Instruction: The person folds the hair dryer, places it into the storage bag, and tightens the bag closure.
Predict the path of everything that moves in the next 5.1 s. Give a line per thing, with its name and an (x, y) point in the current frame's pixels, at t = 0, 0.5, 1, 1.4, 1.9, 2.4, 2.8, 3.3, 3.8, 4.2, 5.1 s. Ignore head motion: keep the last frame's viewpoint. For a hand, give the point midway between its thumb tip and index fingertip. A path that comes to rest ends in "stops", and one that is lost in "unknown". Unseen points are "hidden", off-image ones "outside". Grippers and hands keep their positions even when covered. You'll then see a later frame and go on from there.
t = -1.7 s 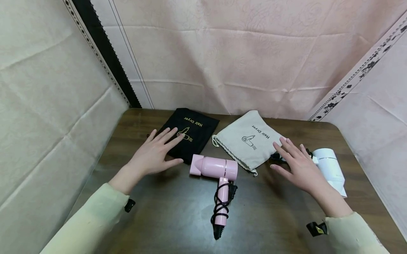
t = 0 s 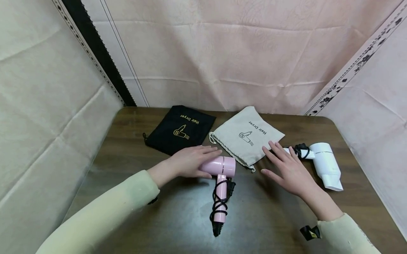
pink hair dryer: (218, 170) (217, 170) (218, 170) (218, 172) (214, 171) (213, 170) (213, 170) (211, 172) (210, 171) (205, 174) (198, 175)
left hand: (215, 165) (216, 166) (216, 166) (214, 169) (209, 169) (208, 170) (210, 166) (216, 170) (215, 170) (210, 171) (188, 176)

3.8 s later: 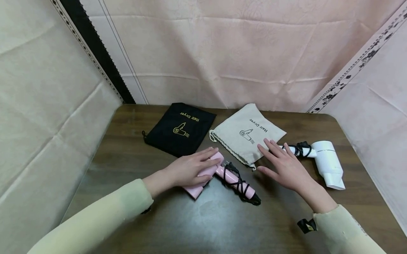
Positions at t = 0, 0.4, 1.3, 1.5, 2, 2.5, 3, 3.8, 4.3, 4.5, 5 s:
pink hair dryer: (210, 170) (205, 173) (198, 174) (198, 174) (199, 175) (197, 184) (197, 184) (195, 188) (195, 188) (196, 188) (196, 183)
left hand: (215, 169) (210, 170) (187, 175) (189, 179) (193, 184) (193, 194) (195, 197) (194, 198) (195, 197) (196, 197) (197, 194)
right hand: (257, 158) (256, 157) (255, 156) (254, 156) (250, 157) (240, 162) (234, 163) unknown

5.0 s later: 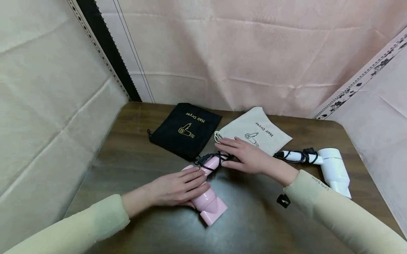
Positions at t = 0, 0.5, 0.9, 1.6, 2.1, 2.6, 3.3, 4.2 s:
pink hair dryer: (200, 185) (202, 169) (205, 163) (208, 161) (212, 166) (213, 166) (209, 169) (213, 175)
left hand: (201, 195) (203, 180) (204, 172) (207, 168) (211, 172) (212, 173) (206, 176) (210, 182)
right hand: (218, 155) (220, 141) (224, 136) (227, 137) (231, 142) (233, 143) (231, 153) (231, 158)

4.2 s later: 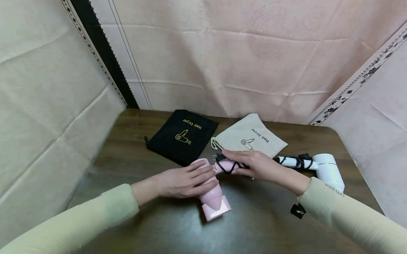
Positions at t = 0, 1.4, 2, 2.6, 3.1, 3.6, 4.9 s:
pink hair dryer: (209, 180) (208, 166) (209, 162) (209, 163) (212, 170) (216, 174) (217, 173)
left hand: (207, 187) (207, 174) (209, 169) (208, 169) (210, 178) (214, 182) (218, 181)
right hand: (227, 163) (228, 158) (228, 158) (226, 160) (233, 166) (233, 172) (234, 177)

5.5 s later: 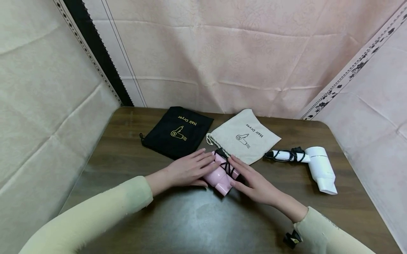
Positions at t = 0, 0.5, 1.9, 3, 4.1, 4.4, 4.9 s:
black drawstring storage bag: (179, 133) (179, 133) (179, 133) (179, 134) (169, 140) (173, 143) (175, 145)
left hand: (212, 174) (192, 159) (165, 152) (168, 140) (153, 131) (160, 142) (168, 148)
right hand: (229, 170) (225, 169) (231, 172) (232, 170) (215, 173) (209, 174) (207, 174)

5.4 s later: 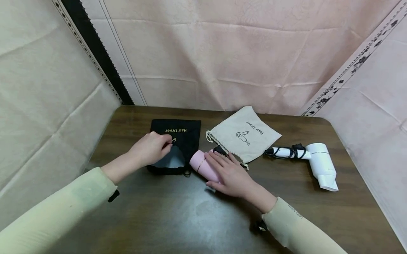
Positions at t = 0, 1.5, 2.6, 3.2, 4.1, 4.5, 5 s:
pink hair dryer: (211, 167) (214, 168) (221, 155) (209, 171) (209, 163) (212, 160) (212, 158)
black drawstring storage bag: (174, 144) (174, 143) (179, 139) (184, 138) (182, 137) stops
left hand: (169, 148) (169, 142) (178, 135) (188, 133) (193, 143) stops
right hand: (205, 170) (212, 172) (219, 161) (207, 178) (207, 167) (207, 164) (207, 160)

